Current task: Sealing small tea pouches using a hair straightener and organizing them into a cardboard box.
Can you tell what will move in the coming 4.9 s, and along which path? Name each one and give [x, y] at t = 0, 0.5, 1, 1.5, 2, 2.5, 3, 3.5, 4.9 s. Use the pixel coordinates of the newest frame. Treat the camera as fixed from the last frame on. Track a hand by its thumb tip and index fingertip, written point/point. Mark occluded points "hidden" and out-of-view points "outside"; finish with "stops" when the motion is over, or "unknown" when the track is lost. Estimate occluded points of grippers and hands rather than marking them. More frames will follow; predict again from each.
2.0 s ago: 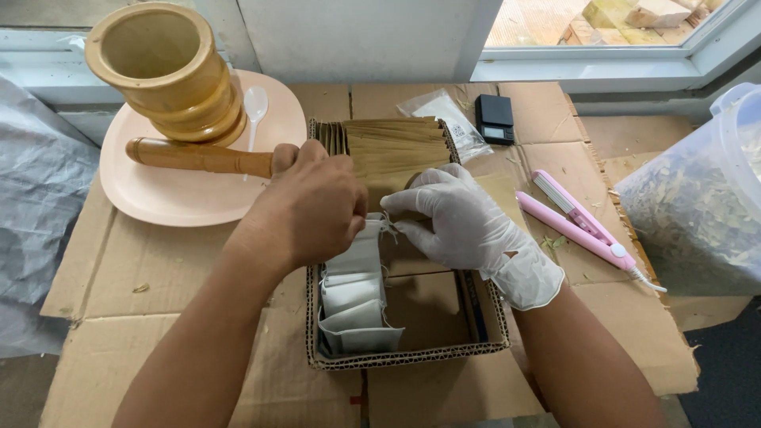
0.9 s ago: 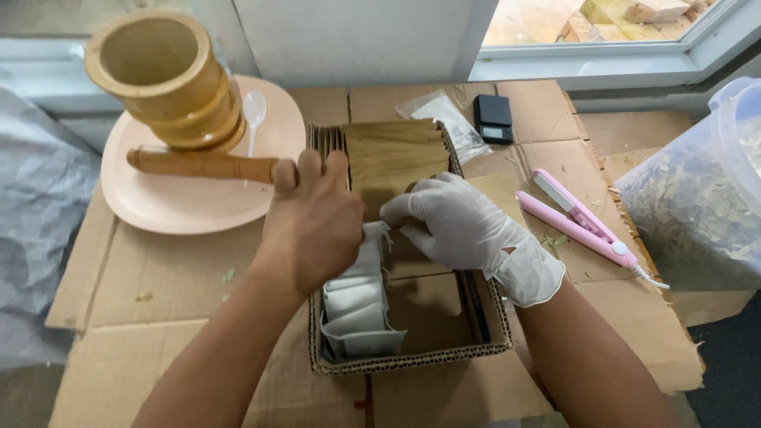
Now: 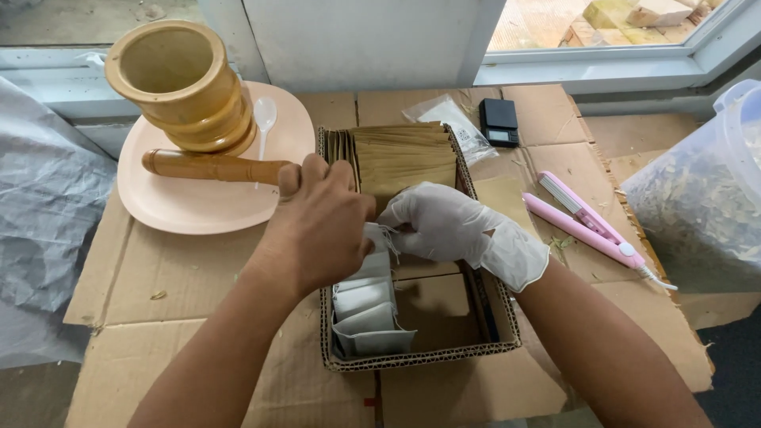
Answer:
white tea pouch: [376, 234] [374, 239] [375, 234] [374, 248] [375, 210] [421, 201] [418, 208] [417, 207] [418, 214]
left hand: [370, 239]/[362, 228] [369, 246]/[348, 238] [363, 227]/[348, 236] [355, 242]/[341, 258] [358, 203]/[340, 223] [418, 194]/[408, 190] [402, 198]/[400, 187] [399, 197]/[400, 180] [385, 210]/[388, 143]
right hand: [396, 244]/[380, 234] [395, 243]/[375, 233] [397, 238]/[377, 225] [400, 265]/[386, 262] [397, 236]/[379, 227] [420, 190]/[412, 155] [416, 197]/[407, 169] [423, 192]/[415, 160] [427, 194]/[418, 167]

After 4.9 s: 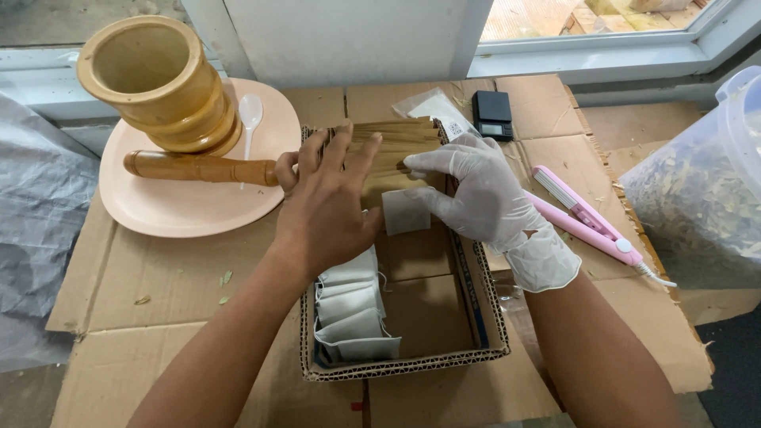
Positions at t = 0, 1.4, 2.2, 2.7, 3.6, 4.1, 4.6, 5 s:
white tea pouch: [405, 212] [405, 212] [405, 212] [405, 212] [405, 212] [405, 208] [406, 194] [406, 193]
pink hair straightener: [580, 215] [580, 215] [590, 189] [576, 157] [460, 152] [456, 168] stops
left hand: [372, 210]/[374, 141] [538, 210]/[533, 175] [577, 231]/[562, 181] [540, 200]/[526, 146] [383, 203]/[369, 182] [377, 194]/[372, 188] [378, 183]/[369, 183] [379, 195]/[370, 183]
right hand: [415, 193]/[405, 165] [562, 201]/[567, 159] [567, 196]/[581, 179] [536, 171]/[560, 129] [434, 168]/[446, 124] [429, 186]/[432, 150] [429, 189]/[432, 149] [431, 183]/[433, 156]

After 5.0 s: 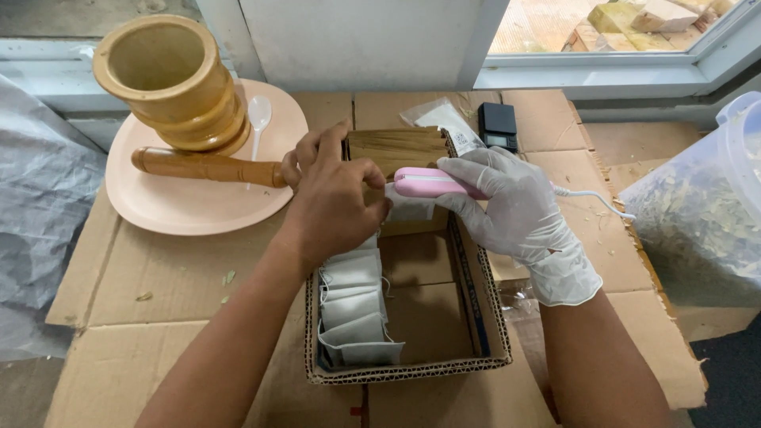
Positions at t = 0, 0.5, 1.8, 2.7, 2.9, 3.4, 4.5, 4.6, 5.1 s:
pink hair straightener: [461, 184] [458, 183] [447, 190] stops
left hand: [385, 203]/[377, 191] [385, 200]/[384, 206] [389, 213]/[386, 198] [399, 197]/[399, 180] [400, 200]/[396, 189] [403, 205]/[389, 167] [400, 195]/[390, 176] stops
right hand: [438, 193]/[441, 167] [437, 189]/[439, 161] [423, 204]/[430, 167] [424, 191]/[443, 168] [410, 201]/[444, 172] [411, 199]/[447, 175] [417, 197]/[442, 178] stops

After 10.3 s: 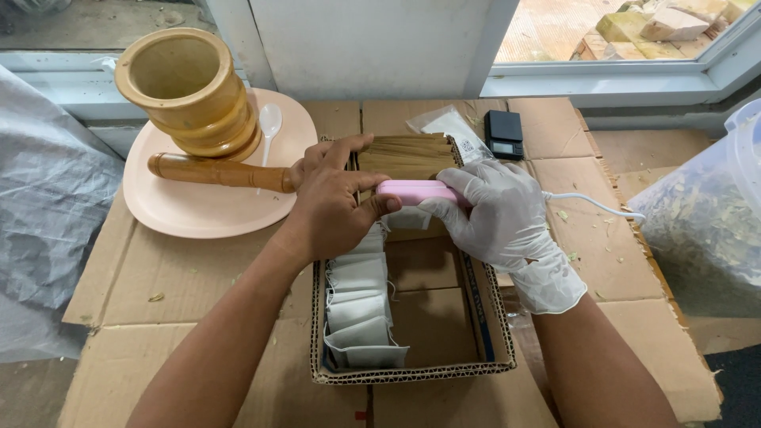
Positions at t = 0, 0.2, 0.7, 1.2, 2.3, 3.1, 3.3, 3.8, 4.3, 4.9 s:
white tea pouch: [407, 216] [407, 217] [410, 217] [413, 218] [419, 231] stops
pink hair straightener: [447, 193] [448, 193] [449, 194] [450, 195] [462, 182] [608, 173] [624, 187] [628, 211] [656, 207] [624, 217]
left hand: [402, 201]/[395, 186] [402, 201]/[399, 188] [405, 202]/[398, 184] [405, 202]/[399, 186] [412, 206]/[397, 149] [540, 239]/[550, 161] [563, 243]/[558, 174] [586, 247]/[559, 200] [586, 248]/[557, 202] [507, 204]/[509, 184]
right hand: [422, 201]/[439, 180] [422, 201]/[439, 182] [424, 203]/[442, 180] [429, 202]/[443, 181] [442, 202]/[457, 158] [540, 187]/[578, 182] [559, 200]/[603, 201] [553, 222]/[593, 217] [579, 212]/[607, 206] [551, 173]/[558, 166]

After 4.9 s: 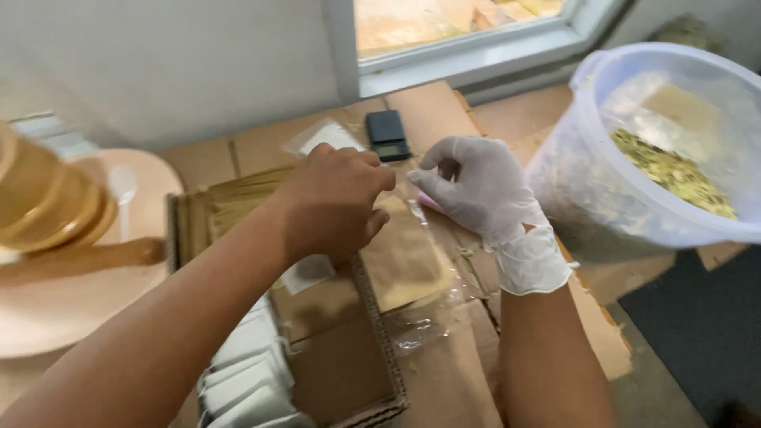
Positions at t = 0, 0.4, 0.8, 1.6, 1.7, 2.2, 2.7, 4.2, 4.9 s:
brown paper envelope: [402, 252] [402, 252] [402, 252] [402, 252] [402, 252] [402, 252] [408, 264] [232, 241] [230, 240]
left hand: [383, 218]/[385, 195] [258, 258]/[243, 235] [276, 275]/[267, 246] [387, 246]/[368, 207] [400, 259]/[370, 208] [400, 272]/[397, 199] [384, 223]/[379, 214] [303, 302]/[250, 196] [268, 259]/[256, 214]
right hand: [417, 177]/[424, 166] [313, 218]/[328, 205] [302, 237]/[302, 220] [387, 220]/[398, 202] [399, 234]/[407, 209] [392, 231]/[398, 197] [389, 226]/[392, 194] [290, 236]/[299, 229] [271, 238]/[277, 204]

